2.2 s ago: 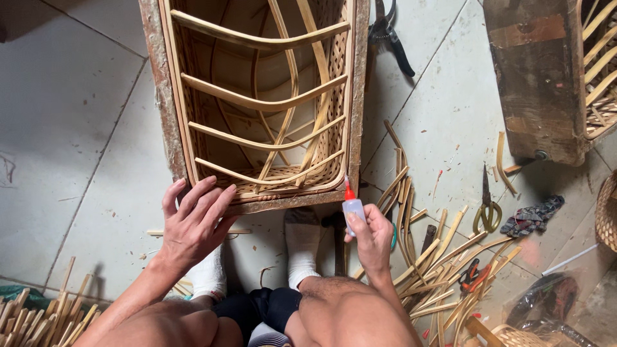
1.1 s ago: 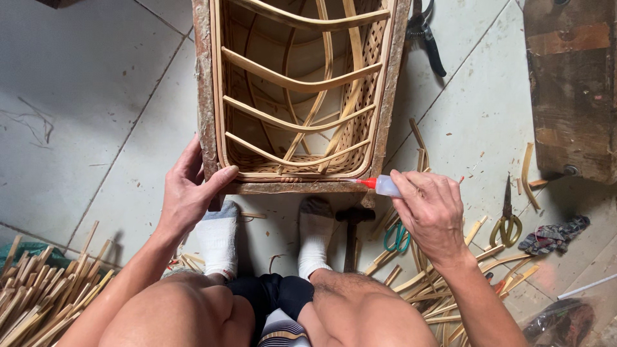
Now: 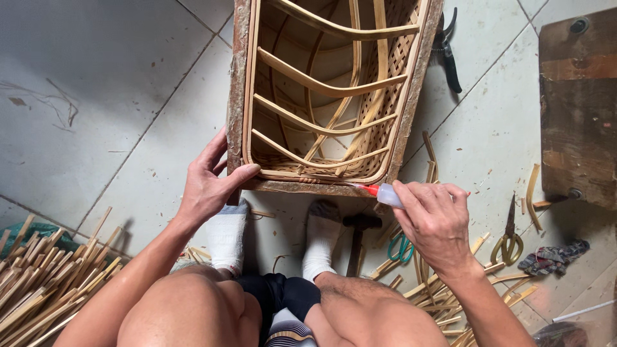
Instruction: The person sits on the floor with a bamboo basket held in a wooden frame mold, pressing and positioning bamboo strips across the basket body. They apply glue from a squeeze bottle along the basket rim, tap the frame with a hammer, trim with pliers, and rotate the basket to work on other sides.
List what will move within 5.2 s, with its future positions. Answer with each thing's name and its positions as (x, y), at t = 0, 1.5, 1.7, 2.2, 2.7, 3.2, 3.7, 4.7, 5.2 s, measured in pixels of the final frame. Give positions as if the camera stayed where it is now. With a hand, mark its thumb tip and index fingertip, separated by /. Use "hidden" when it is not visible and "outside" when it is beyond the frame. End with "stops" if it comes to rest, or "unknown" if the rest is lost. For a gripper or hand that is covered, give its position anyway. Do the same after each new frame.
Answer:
glue squeeze bottle with red cap: (388, 195) (339, 180) (335, 178) (317, 179) (359, 182) (336, 180) (155, 152) (210, 162) (216, 158)
red and black handled pliers: hidden hidden hidden hidden hidden hidden (394, 191) (428, 166) (386, 177)
left hand: (255, 168)/(233, 121) (260, 172)/(238, 118) (260, 173)/(238, 119) (263, 172)/(240, 118) (252, 177)/(238, 130) (269, 193)/(273, 168) (181, 141)/(170, 136) (245, 159)/(224, 163) (254, 161)/(221, 166)
right hand: (397, 206)/(397, 182) (352, 192)/(347, 166) (351, 192)/(342, 165) (330, 192)/(324, 165) (372, 198)/(367, 169) (323, 197)/(334, 168) (439, 171)/(441, 164) (418, 168)/(421, 174) (422, 203)/(407, 170)

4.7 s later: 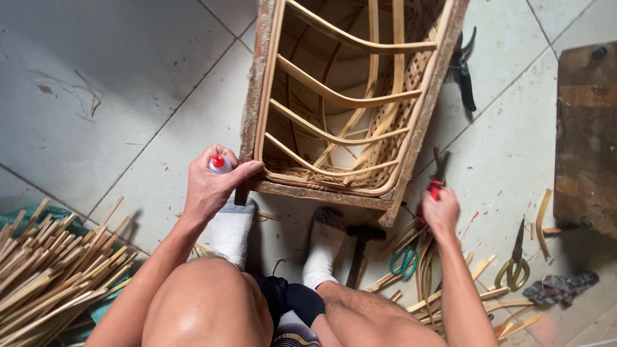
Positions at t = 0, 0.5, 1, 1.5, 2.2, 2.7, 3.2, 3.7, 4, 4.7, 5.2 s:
glue squeeze bottle with red cap: (220, 164) (226, 160) (231, 161) (236, 158) (242, 155) (245, 156) (238, 157) (228, 162) (189, 152) (370, 157) (408, 218)
red and black handled pliers: (436, 185) (392, 194) (376, 187) (378, 186) (330, 167) (326, 168) (419, 184) (418, 201) (432, 197) (424, 193) (414, 189)
left hand: (255, 163)/(234, 166) (263, 166)/(230, 169) (268, 168)/(236, 171) (270, 165)/(242, 167) (272, 165)/(249, 163) (274, 166)/(249, 165) (269, 167)/(249, 166) (264, 167)/(234, 171) (213, 134)/(213, 146) (404, 161)/(409, 136) (272, 206)/(275, 185)
right hand: (425, 186)/(429, 192) (427, 223)/(414, 189) (410, 201)/(398, 180) (407, 199)/(407, 185) (363, 172)/(351, 153) (352, 170)/(359, 156) (444, 223)/(432, 184) (430, 230)/(431, 203) (422, 198)/(419, 213) (358, 180)/(375, 149) (409, 233)/(418, 208)

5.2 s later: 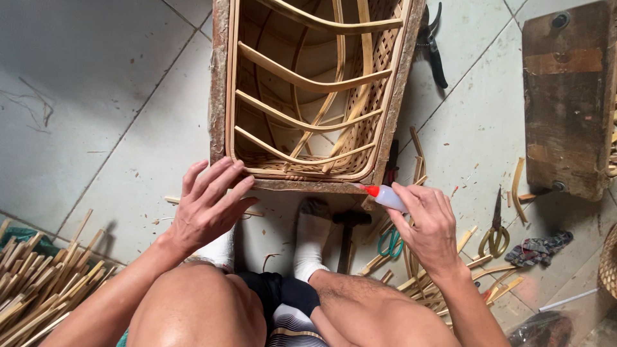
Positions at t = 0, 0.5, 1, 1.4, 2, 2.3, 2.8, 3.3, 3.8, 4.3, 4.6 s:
glue squeeze bottle with red cap: (388, 197) (383, 195) (392, 196) (377, 198) (373, 191) (356, 188) (338, 182) (322, 179) (303, 179) (301, 179) (318, 126)
left hand: (251, 199)/(251, 177) (250, 190)/(247, 170) (247, 196)/(223, 160) (245, 173)/(218, 133) (248, 170)/(218, 129) (249, 169)/(218, 128) (249, 173)/(218, 126) (249, 174)/(219, 122) (251, 173)/(221, 121) (252, 173)/(222, 120) (247, 164)/(223, 123)
right hand: (390, 211)/(395, 185) (390, 210)/(392, 183) (399, 212)/(403, 185) (383, 210)/(389, 185) (379, 204)/(381, 179) (365, 201)/(365, 177) (349, 195)/(345, 171) (331, 190)/(328, 167) (311, 190)/(309, 165) (308, 194)/(306, 166) (328, 136)/(320, 107)

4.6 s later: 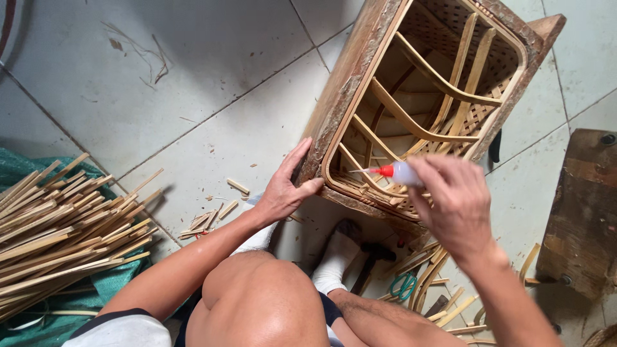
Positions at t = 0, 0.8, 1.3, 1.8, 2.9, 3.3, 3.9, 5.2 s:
glue squeeze bottle with red cap: (403, 173) (358, 125) (394, 81) (384, 82) (415, 23) outside outside (480, 17)
left hand: (320, 182)/(309, 139) (320, 170)/(311, 138) (313, 164)/(313, 143) (313, 164)/(312, 143) (308, 166)/(309, 145) (306, 166)/(308, 146) stops
right hand: (407, 183)/(413, 160) (371, 122)/(358, 108) (407, 70)/(396, 61) (403, 72)/(390, 64) (435, 10)/(428, 3) outside outside (482, 36)/(496, 12)

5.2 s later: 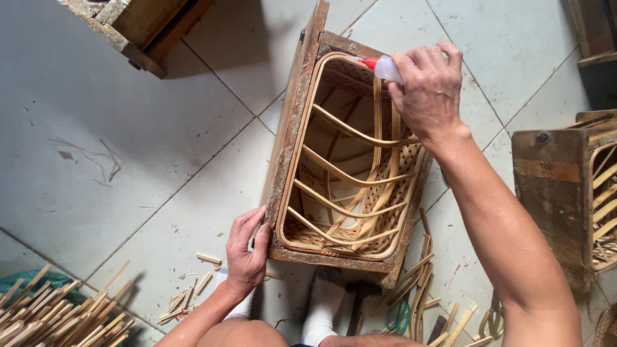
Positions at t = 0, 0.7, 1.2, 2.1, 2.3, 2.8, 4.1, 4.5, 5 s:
glue squeeze bottle with red cap: (387, 68) (405, 81) (422, 89) (458, 109) (455, 107) (458, 106) (400, 73) (394, 68) (458, 131)
right hand: (395, 82)/(397, 63) (410, 94)/(418, 78) (425, 105)/(432, 85) (459, 119)/(469, 104) (459, 115)/(468, 107) (462, 115)/(468, 104) (410, 81)/(413, 72) (404, 73)/(406, 65) (452, 141)/(451, 137)

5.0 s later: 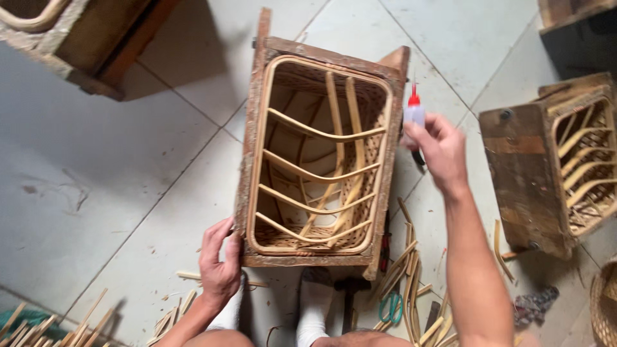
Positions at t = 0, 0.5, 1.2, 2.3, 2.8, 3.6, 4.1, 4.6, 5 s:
glue squeeze bottle with red cap: (414, 116) (394, 156) (390, 186) (384, 246) (378, 272) (394, 265) (396, 267) (376, 267) (370, 268)
left hand: (235, 237)/(232, 219) (227, 240)/(224, 222) (229, 239)/(227, 222) (231, 237)/(228, 220) (232, 236)/(230, 219) (260, 267)/(228, 222) (262, 266)/(229, 221) (265, 265)/(232, 220) (264, 249)/(235, 209)
right hand: (409, 126)/(409, 123) (399, 152)/(388, 158) (397, 182)/(387, 187) (388, 245)/(379, 247) (381, 272)/(373, 273) (397, 272)/(400, 252) (400, 276)/(403, 255) (381, 276)/(382, 256) (373, 277)/(375, 256)

